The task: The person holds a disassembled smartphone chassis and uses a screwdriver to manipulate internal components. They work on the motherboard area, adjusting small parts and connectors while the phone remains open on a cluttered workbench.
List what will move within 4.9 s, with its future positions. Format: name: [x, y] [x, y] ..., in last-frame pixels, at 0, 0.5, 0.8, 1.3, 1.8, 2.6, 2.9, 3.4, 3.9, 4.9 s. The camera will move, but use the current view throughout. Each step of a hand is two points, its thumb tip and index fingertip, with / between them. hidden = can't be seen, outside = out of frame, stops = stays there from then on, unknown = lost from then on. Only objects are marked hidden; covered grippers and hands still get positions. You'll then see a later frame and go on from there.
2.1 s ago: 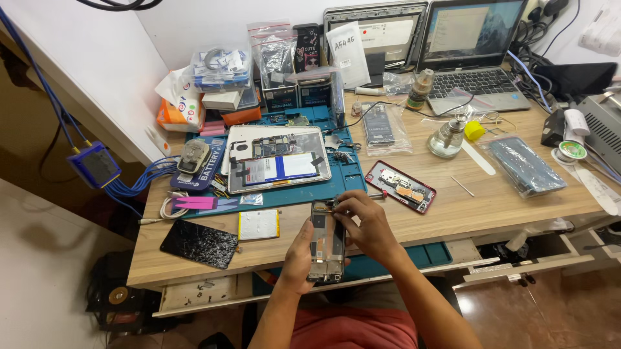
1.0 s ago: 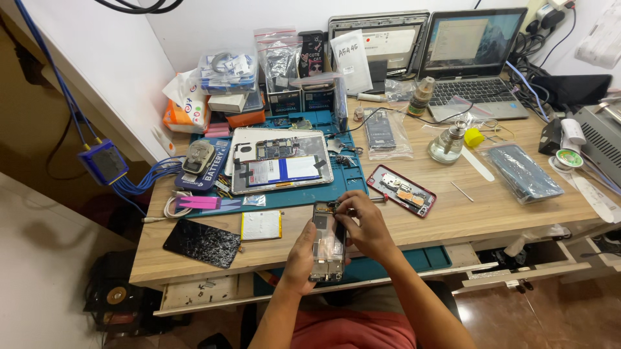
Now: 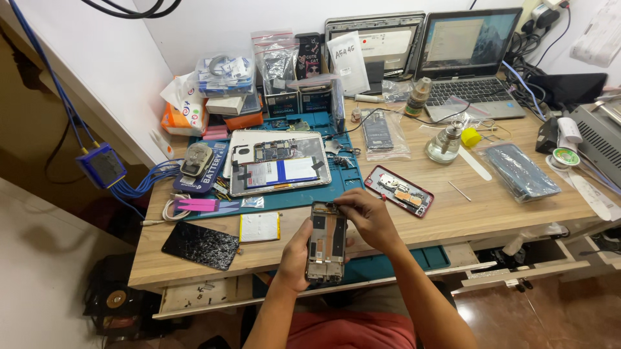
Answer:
disassembled smartphone chassis: [327, 242] [330, 241] [334, 240] [335, 241] [337, 237] [340, 239] [338, 242] [337, 244] [334, 240] [336, 246]
left hand: [311, 225]/[336, 223] [317, 209]/[343, 211] [327, 211]/[348, 214] [337, 207]/[353, 210] [342, 208]/[352, 212] [348, 215]/[356, 221] [330, 221]/[343, 219] [332, 218]/[341, 212] [338, 216]/[351, 209] [332, 219]/[343, 215]
right hand: [343, 213]/[335, 208] [344, 209]/[338, 205] [352, 210]/[344, 202] [354, 220]/[345, 204] [354, 216]/[345, 204] [356, 217]/[351, 211] [350, 224]/[341, 218] [349, 225]/[336, 218] [364, 211]/[357, 197] [348, 222]/[343, 218]

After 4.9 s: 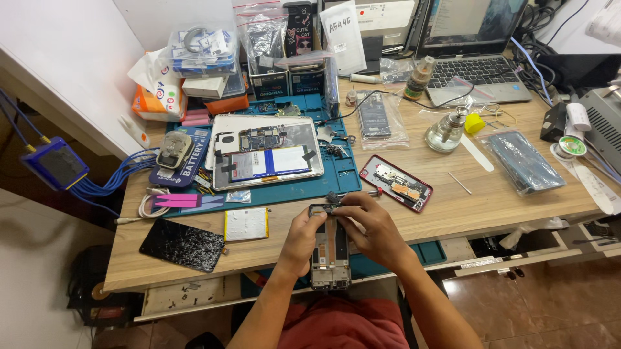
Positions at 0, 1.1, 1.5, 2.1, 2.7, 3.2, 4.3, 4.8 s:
disassembled smartphone chassis: [329, 247] [324, 247] [328, 248] [331, 249] [332, 249] [331, 252] [309, 234] [302, 239]
left hand: [325, 217]/[337, 212] [331, 219]/[342, 205] [331, 221]/[343, 213] [333, 222]/[343, 221] [330, 224]/[340, 220] [332, 225]/[341, 222] [303, 214]/[312, 202] [302, 215]/[309, 200]
right hand: [342, 222]/[336, 218] [356, 220]/[343, 217] [352, 223]/[342, 221] [346, 225]/[344, 223] [345, 222]/[343, 223] [345, 225]/[346, 225] [349, 157]/[347, 154] [346, 151]/[344, 149]

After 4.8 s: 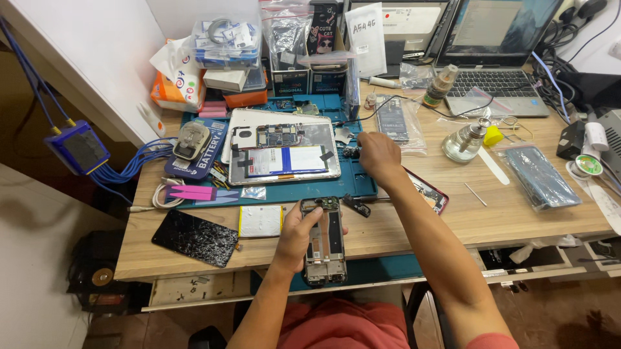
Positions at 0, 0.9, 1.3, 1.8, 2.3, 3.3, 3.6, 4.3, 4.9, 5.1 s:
tiny dark phone component: hidden hidden hidden hidden hidden [367, 151] [353, 192] [346, 207] stops
left hand: [325, 216]/[332, 201] [328, 217]/[336, 202] [327, 217]/[336, 200] [327, 219]/[336, 205] [333, 222]/[335, 202] [336, 223]/[340, 203] [337, 222]/[342, 206] [329, 218]/[331, 204] stops
right hand: [366, 155]/[363, 152] [363, 159]/[355, 153] [361, 157]/[354, 157] [364, 161]/[356, 160] [359, 160]/[355, 158] [377, 159]/[369, 158] [355, 207]/[352, 195] [346, 214]/[348, 210] stops

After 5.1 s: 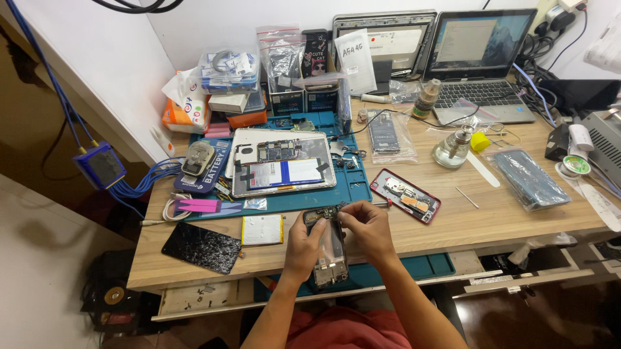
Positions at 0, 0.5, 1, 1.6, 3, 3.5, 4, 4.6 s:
left hand: [320, 223]/[324, 212] [320, 224]/[324, 212] [321, 224]/[326, 214] [320, 224]/[328, 219] [325, 228]/[334, 216] [324, 226]/[319, 206] [334, 231]/[340, 215] [326, 231]/[332, 223]
right hand: [341, 220]/[342, 216] [345, 220]/[345, 210] [342, 220]/[338, 216] [337, 223]/[335, 220] [359, 224]/[356, 225] [355, 235]/[354, 232] [349, 225]/[343, 218] [349, 225]/[334, 221]

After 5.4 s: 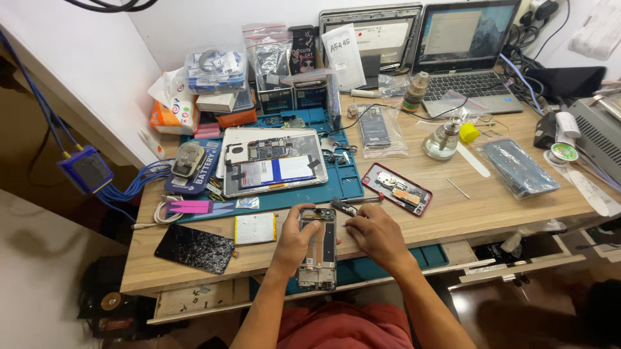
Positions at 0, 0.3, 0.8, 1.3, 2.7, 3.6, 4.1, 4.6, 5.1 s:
disassembled smartphone chassis: [317, 248] [321, 248] [320, 250] [328, 234] [326, 227] stops
left hand: [338, 231]/[337, 212] [331, 229]/[329, 209] [332, 232]/[338, 221] [335, 232]/[336, 229] [336, 227]/[341, 222] stops
right hand: [348, 232]/[349, 230] [351, 232]/[357, 230] [358, 219]/[354, 215] [363, 218]/[356, 214] [352, 218]/[342, 225] [350, 212]/[339, 214] [351, 213]/[344, 217] [354, 218]/[346, 219] [349, 221]/[345, 226]

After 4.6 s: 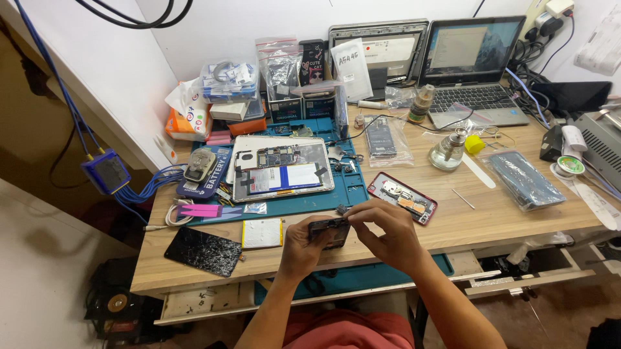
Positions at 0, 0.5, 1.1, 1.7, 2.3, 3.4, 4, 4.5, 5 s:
disassembled smartphone chassis: [328, 233] [328, 233] [328, 233] [329, 232] [328, 232] [327, 232] [325, 240] [317, 237] [345, 223]
left hand: [337, 232]/[341, 228] [336, 232]/[341, 228] [337, 231]/[342, 226] [337, 230]/[341, 227] [337, 231]/[339, 228] [337, 229]/[342, 227] [321, 221]/[326, 217] [302, 219]/[297, 210] [286, 232]/[309, 212]
right hand: [355, 224]/[347, 225] [350, 227]/[346, 231] [349, 226]/[345, 234] [352, 219]/[340, 221] [350, 218]/[343, 215] [347, 228]/[344, 233] [365, 218]/[363, 215] [359, 261]/[358, 258] [381, 217]/[379, 215]

